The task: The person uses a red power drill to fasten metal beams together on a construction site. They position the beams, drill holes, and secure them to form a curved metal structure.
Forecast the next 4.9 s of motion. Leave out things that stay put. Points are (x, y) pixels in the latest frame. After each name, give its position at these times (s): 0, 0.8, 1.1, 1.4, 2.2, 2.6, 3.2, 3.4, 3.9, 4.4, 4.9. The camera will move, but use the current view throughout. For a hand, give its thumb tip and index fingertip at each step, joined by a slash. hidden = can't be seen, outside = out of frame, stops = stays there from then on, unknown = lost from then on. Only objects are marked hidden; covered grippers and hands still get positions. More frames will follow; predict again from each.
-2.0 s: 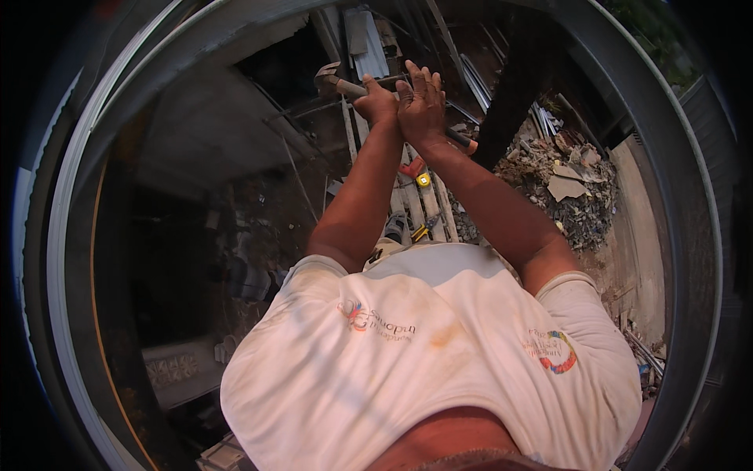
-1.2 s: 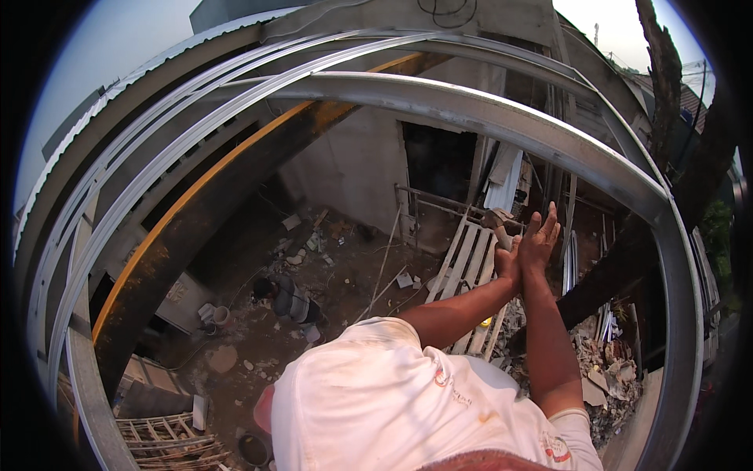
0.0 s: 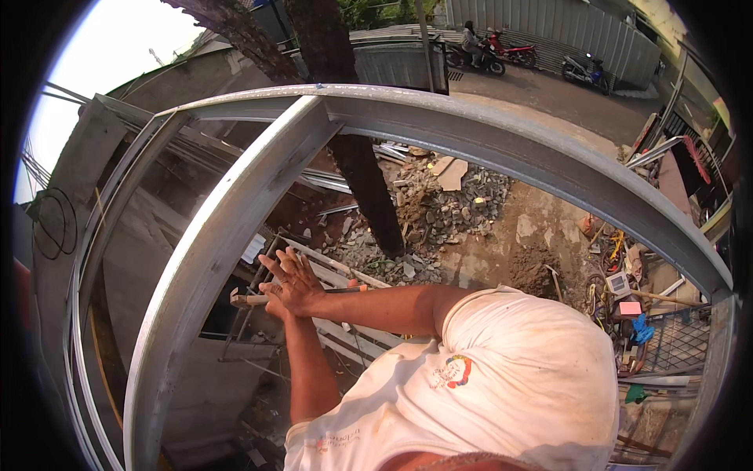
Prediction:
claw hammer with orange and black handle: (273, 299) (307, 253) (312, 259) (315, 258) (321, 259) (332, 257) (340, 270) (338, 268) (335, 273) (379, 257) (458, 245)
left hand: (272, 274)/(293, 283) (309, 240)/(325, 253) (315, 236)/(331, 249) (323, 240)/(337, 253) (315, 240)/(331, 253) (329, 237)/(348, 252) (334, 251)/(348, 268) (334, 253)/(347, 271) (333, 253)/(339, 268) (372, 237)/(366, 248) (537, 189)/(567, 114)
right hand: (265, 281)/(265, 251) (303, 229)/(313, 201) (323, 234)/(328, 212) (335, 250)/(336, 227) (369, 285)/(352, 247) (379, 293)/(362, 264) (366, 277)/(357, 255) (363, 277)/(351, 248) (366, 286)/(356, 262) (404, 281)/(403, 260) (455, 259)/(453, 252)

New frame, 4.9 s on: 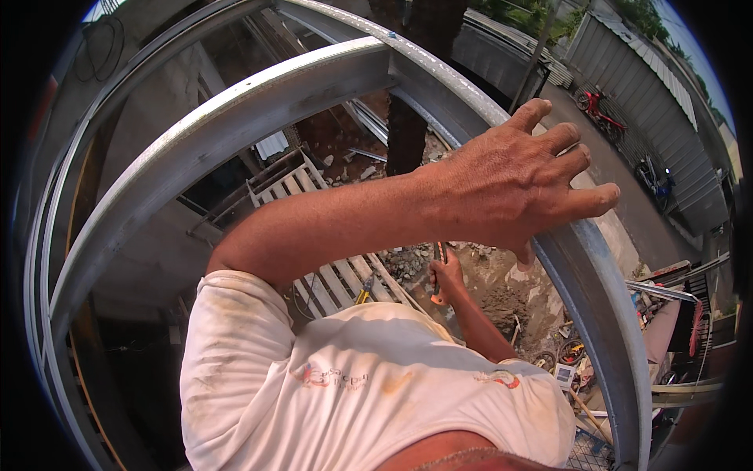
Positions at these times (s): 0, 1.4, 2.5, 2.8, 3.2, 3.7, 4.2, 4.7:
claw hammer with orange and black handle: (441, 252) (463, 141) (448, 97) (528, 125) (457, 109) (525, 127) (490, 119) (450, 116)
left hand: (537, 256)/(613, 207) (523, 209)/(570, 205) (536, 193)/(576, 200) (537, 187)/(574, 200) (531, 196)/(570, 200) (533, 191)/(571, 198) (538, 193)/(569, 200) (532, 194)/(564, 197)
right hand: (431, 263)/(434, 256) (442, 185)/(448, 173) (460, 153)/(454, 140) (479, 151)/(474, 136) (470, 150)/(467, 137) (492, 149)/(489, 134) stops

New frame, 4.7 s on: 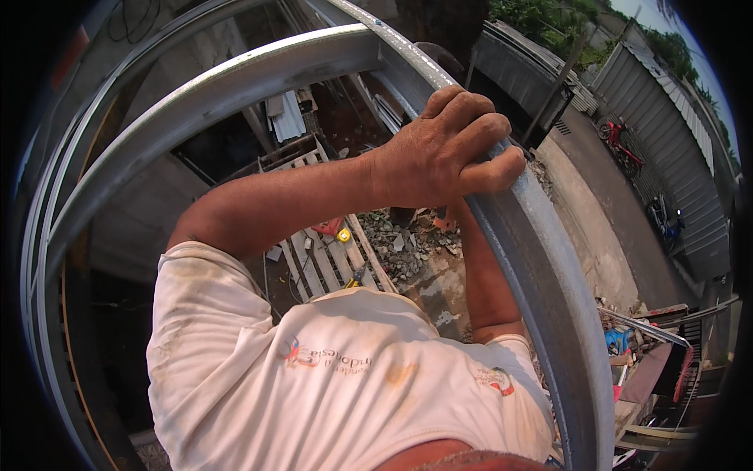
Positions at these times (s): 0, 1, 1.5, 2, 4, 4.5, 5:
claw hammer with orange and black handle: (440, 106) (436, 185) (461, 180) (433, 225) (529, 425) (512, 396) (554, 367)
left hand: (496, 174)/(520, 172) (470, 127)/(500, 112) (468, 130)/(493, 117) (423, 107)/(457, 72) (650, 285)/(606, 337) (510, 393)/(500, 396) (538, 368)/(521, 364)
right hand: (479, 144)/(481, 132) (423, 186)/(429, 165) (444, 179)/(452, 166) (415, 243)/(438, 232) (522, 417)/(523, 416) (519, 384)/(518, 384) outside/(570, 452)

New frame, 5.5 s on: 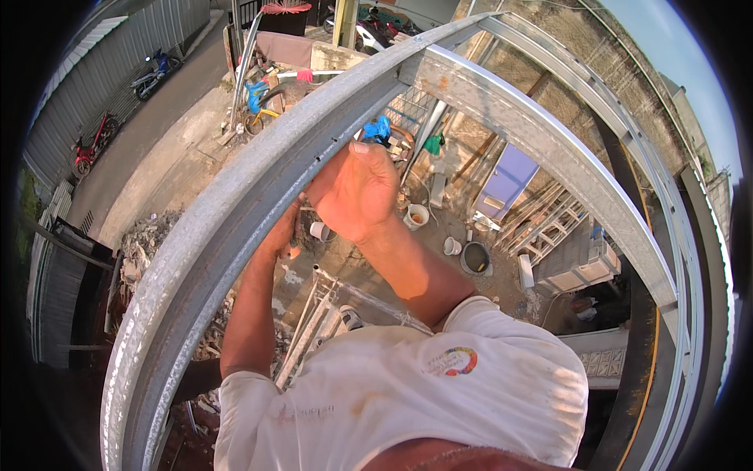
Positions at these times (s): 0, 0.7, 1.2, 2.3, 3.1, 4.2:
claw hammer with orange and black handle: (286, 188) (278, 120) (270, 128) (302, 244) (396, 221) (530, 80)
left hand: (300, 194)/(296, 196) (300, 163)/(295, 156) (298, 169)/(292, 156) (314, 267)/(309, 250) (216, 166)/(229, 129) (225, 98)/(276, 160)
right hand: (361, 144)/(316, 114) (349, 150)/(311, 121) (355, 158)/(306, 131) (337, 243)/(335, 226) (389, 209)/(395, 208) (532, 63)/(521, 67)

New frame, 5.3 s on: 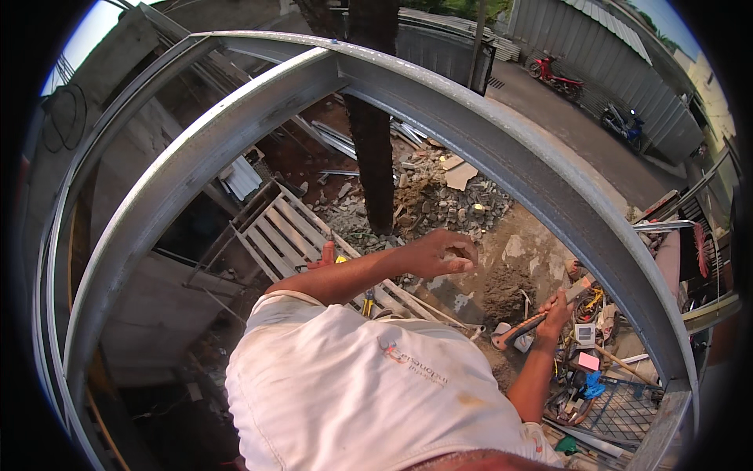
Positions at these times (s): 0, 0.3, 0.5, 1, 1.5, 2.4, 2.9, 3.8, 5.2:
claw hammer with orange and black handle: (548, 310) (512, 239) (502, 198) (434, 51) (418, 50) (419, 59) (416, 61) (422, 60) (427, 181)
left hand: (468, 262)/(473, 263) (353, 161)/(363, 159) (287, 172)/(295, 167) (128, 301)/(121, 286) (124, 262)/(89, 243) (137, 245)/(108, 220) stops
right hand: (561, 288)/(562, 291) (531, 209)/(526, 214) (537, 164)/(529, 166) (429, 24)/(431, 31) (410, 34)/(403, 42) (421, 44)/(405, 54) (429, 49)/(417, 55) (429, 48)/(411, 49) (419, 163)/(421, 167)

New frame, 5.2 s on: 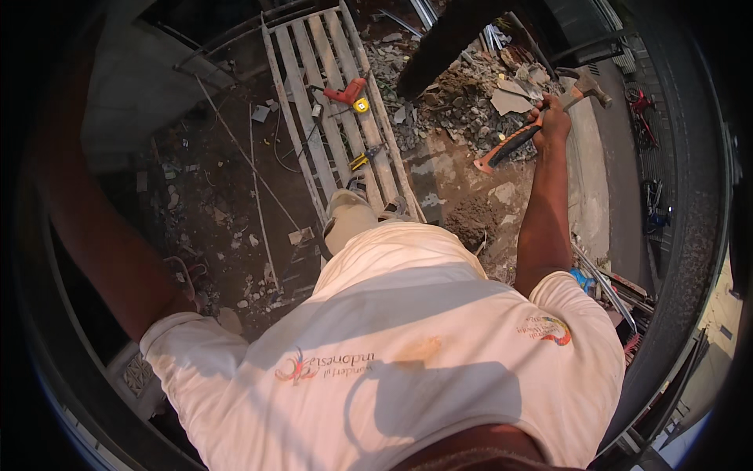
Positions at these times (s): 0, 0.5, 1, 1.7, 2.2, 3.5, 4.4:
claw hammer with orange and black handle: (541, 120) (438, 195) (396, 184) (355, 150) (350, 140) stops
red power drill: (349, 92) (349, 92) (349, 92) (349, 92) (358, 90) (324, 150) (348, 152)
right hand: (547, 99)/(544, 103) (423, 183)/(427, 187) (385, 172)/(387, 179) (361, 141)/(367, 148) (364, 177)/(369, 172) (443, 279)/(441, 285) (408, 238)/(407, 238)

